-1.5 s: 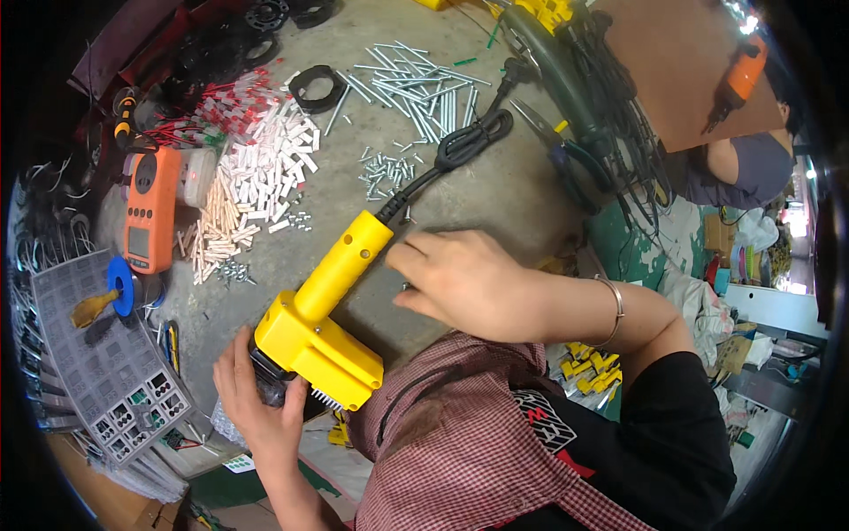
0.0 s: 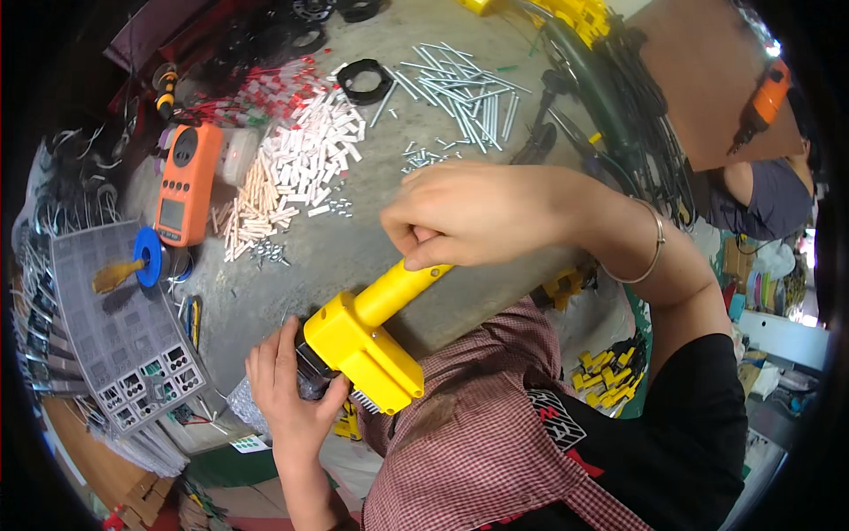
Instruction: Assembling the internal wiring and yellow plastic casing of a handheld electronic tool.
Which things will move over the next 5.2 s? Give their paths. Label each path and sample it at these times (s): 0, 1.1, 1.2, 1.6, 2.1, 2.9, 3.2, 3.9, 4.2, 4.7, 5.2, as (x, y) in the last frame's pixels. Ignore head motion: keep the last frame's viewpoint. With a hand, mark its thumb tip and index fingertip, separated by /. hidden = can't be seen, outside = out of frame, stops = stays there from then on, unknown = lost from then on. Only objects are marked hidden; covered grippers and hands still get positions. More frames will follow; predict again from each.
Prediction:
yellow tool body with metal heating plate: (340, 337) (313, 347) (311, 343) (368, 319) (380, 297) (408, 282) (405, 282) (380, 306) (365, 311) (365, 318) (355, 321)
yellow plastic casing cover: (361, 325) (339, 344) (337, 340) (378, 326) (376, 317) (383, 318) (378, 320) (376, 322) (368, 328) stops
yellow-handled screwdriver: (118, 275) (118, 275) (118, 275) (118, 275) (105, 376) (270, 379) (274, 372) (124, 358) (116, 299) (113, 306) (113, 306)
finned aluminium heat sink: (365, 400) (346, 411) (344, 407) (396, 382) (406, 363) (434, 348) (431, 348) (407, 370) (394, 374) (392, 384) (385, 389)
left hand: (342, 373)/(291, 321) (331, 380)/(277, 327) (324, 377)/(273, 324) (254, 364)/(218, 328) (110, 377)/(90, 369) (267, 390)/(260, 375) (270, 385)/(264, 368) (125, 369)/(116, 352) (113, 303)/(96, 275) (366, 362)/(310, 306) (362, 363)/(305, 309)
right hand: (414, 257)/(420, 241) (370, 313)/(351, 282) (365, 316)/(351, 294) (388, 300)/(377, 283) (373, 284)/(367, 273) (378, 281)/(378, 271) (371, 280)/(377, 272) (375, 285)/(374, 279) (369, 290)/(364, 284) (369, 290)/(366, 279) (387, 309)/(373, 283)

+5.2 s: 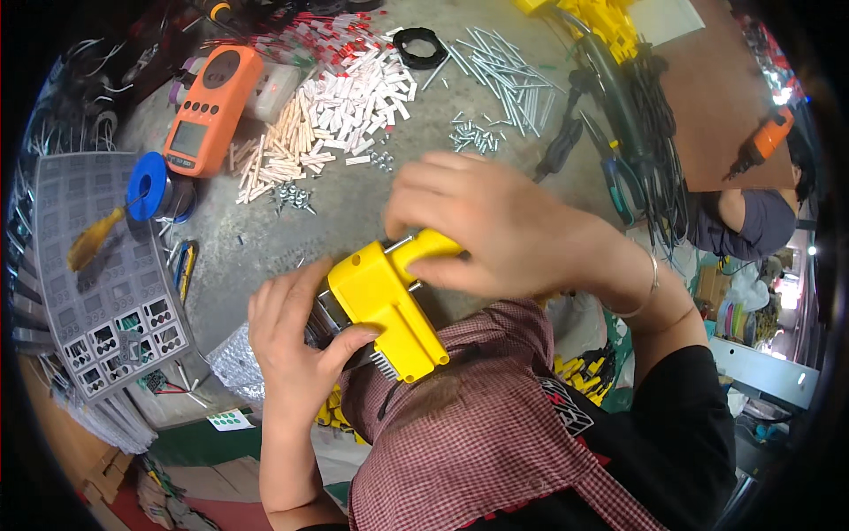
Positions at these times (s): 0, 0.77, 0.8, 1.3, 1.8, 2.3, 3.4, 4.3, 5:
yellow tool body with metal heating plate: (361, 289) (375, 286) (373, 286) (372, 287) (374, 296) (382, 287) (380, 289) (380, 289) (385, 281)
yellow plastic casing cover: (386, 295) (401, 295) (399, 294) (404, 301) (432, 296) (486, 62) (406, 85) stops
dark green electric screwdriver: (614, 100) (614, 100) (614, 100) (614, 100) (614, 100) (614, 100) (614, 100) (618, 101) (698, 209)
left hand: (383, 328)/(324, 264) (406, 310)/(343, 247) (406, 310)/(343, 248) (370, 324)/(344, 272) (333, 326)/(357, 281) (324, 296)/(328, 266) (435, 362)/(437, 340) (353, 323)/(359, 308) (369, 316)/(358, 304)
right hand: (426, 268)/(417, 237) (411, 260)/(413, 247) (413, 260)/(414, 247) (431, 264)/(421, 251) (449, 258)/(439, 246) (456, 70)/(441, 91) (494, 316)/(486, 306) (626, 136)/(643, 102) (754, 208)/(700, 77)

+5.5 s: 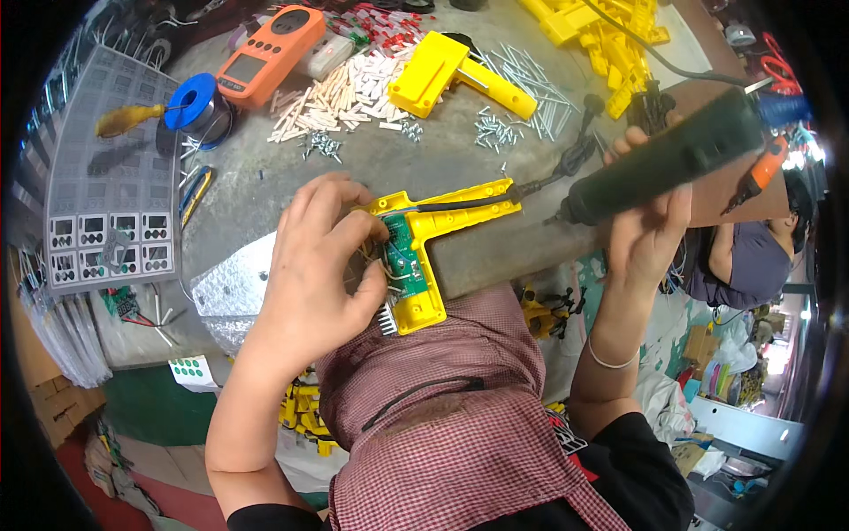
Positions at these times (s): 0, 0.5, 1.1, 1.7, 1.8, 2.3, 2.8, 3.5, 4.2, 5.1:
yellow tool body with metal heating plate: (402, 242) (403, 242) (408, 241) (409, 242) (411, 241) (408, 238) (392, 236) (387, 236) (395, 237) (376, 228)
dark green electric screwdriver: (663, 159) (652, 187) (629, 247) (636, 258) (635, 254) (630, 270) (561, 250) (527, 236) (545, 236) (702, 153)
green circuit board: (403, 255) (405, 256) (405, 251) (407, 252) (409, 250) (401, 237) (401, 247) stops
left hand: (372, 264)/(367, 240) (365, 264)/(379, 218) (373, 258)/(368, 239) (374, 259)/(370, 236) (376, 260)/(372, 237) (407, 283)/(400, 262) (398, 352)/(360, 292) (400, 335)/(360, 289) (384, 318)/(386, 294) (389, 293)/(395, 277)
right hand: (681, 183)/(666, 125) (792, 245)/(661, 35) (663, 380)/(480, 169) (454, 291)/(450, 205) (447, 295)/(445, 207) (773, 380)/(729, 216) (656, 221)/(603, 195) (618, 208)/(557, 194) (626, 210)/(577, 187) (710, 134)/(696, 131)

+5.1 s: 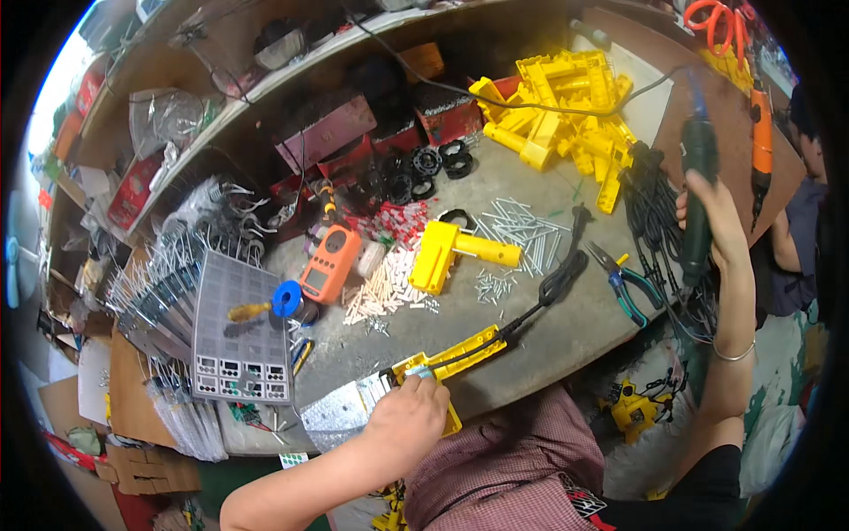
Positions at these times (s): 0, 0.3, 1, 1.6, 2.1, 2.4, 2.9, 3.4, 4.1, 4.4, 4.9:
yellow tool body with metal heating plate: (415, 376) (424, 385) (424, 385) (433, 395) (432, 389) (453, 380) (479, 360) (477, 347) (472, 377) (462, 378) (499, 274)
dark green electric screwdriver: (699, 192) (654, 195) (656, 208) stops
finned aluminium heat sink: (417, 426) (417, 425) (417, 425) (421, 435) (423, 433) (431, 426) hidden hidden (449, 451) (416, 449) outside
green circuit board: (421, 376) (421, 376) (421, 376) (413, 371) (423, 365) (434, 359) (447, 350) (459, 341) (451, 358) (448, 356) hidden
left hand: (427, 416)/(430, 406) (340, 200)/(337, 196) (289, 119)/(294, 107) (433, 449)/(410, 422) (441, 449)/(413, 420) (449, 443)/(421, 415) (455, 428)/(431, 404) (457, 430)/(435, 404) (458, 465)/(438, 440) (432, 464)/(406, 425) outside
right hand: (689, 172)/(684, 176) (663, 243)/(671, 191) (564, 345)/(557, 311) (463, 351)/(466, 336) (454, 363)/(461, 334) (472, 364)/(475, 339) (489, 355)/(487, 326) (491, 355)/(484, 323) (484, 374)/(477, 345) (484, 376)/(475, 346) (519, 302)/(493, 263)

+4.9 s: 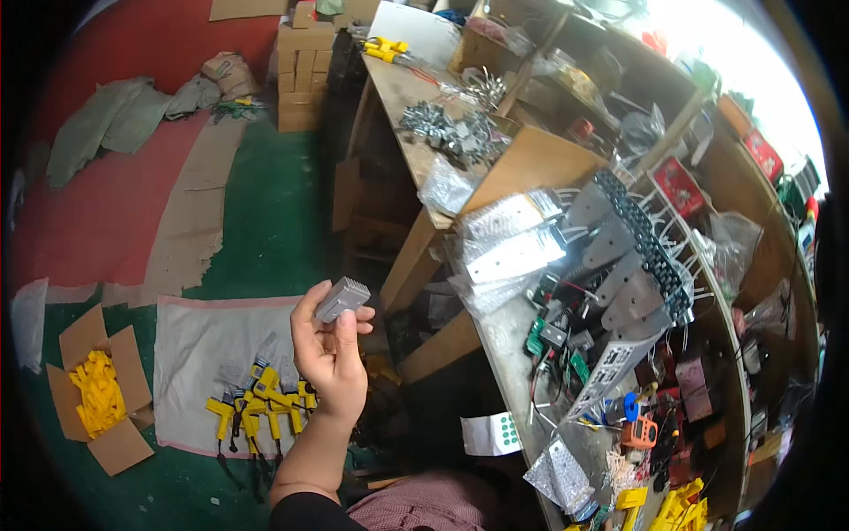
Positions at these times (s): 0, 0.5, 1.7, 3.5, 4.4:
yellow tool body with metal heating plate: (584, 518) (594, 516) (583, 525) (570, 525) (569, 528)
finned aluminium heat sink: (342, 300) (405, 116) hidden hidden hidden
black and yellow soldering iron: (673, 426) (673, 426) (673, 426) (679, 516) outside
left hand: (345, 312)/(325, 281) (413, 136)/(383, 99) (574, 521)/(600, 507) (573, 521)/(582, 520) (574, 523)/(583, 522)
right hand: outside/(604, 518) outside/(611, 516) outside (690, 510)/(686, 508) (634, 530)/outside

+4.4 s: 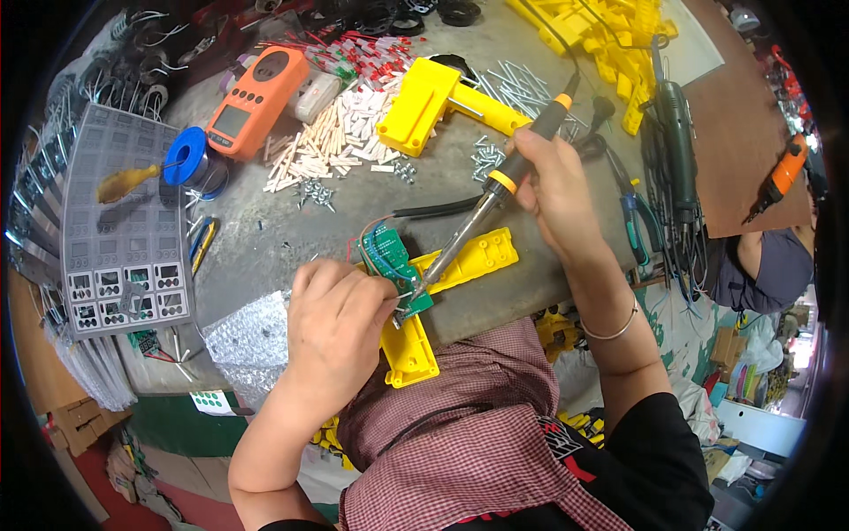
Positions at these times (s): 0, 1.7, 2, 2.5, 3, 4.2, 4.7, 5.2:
black and yellow soldering iron: (513, 167) (510, 182) (507, 181) (538, 161) (513, 161) (514, 173) stops
left hand: (387, 303)/(385, 297) (377, 311)/(378, 301) (372, 310)/(376, 302) (366, 307)/(370, 291) (378, 280)/(377, 269) (366, 278)/(368, 260) (369, 275)/(367, 259) (375, 277)/(367, 260)
right hand: (521, 129)/(506, 150) (514, 142)/(505, 153) (510, 141)/(503, 152) (549, 119)/(541, 143) (515, 123)/(510, 147) (525, 132)/(517, 158) (524, 132)/(514, 155) (520, 138)/(512, 156)

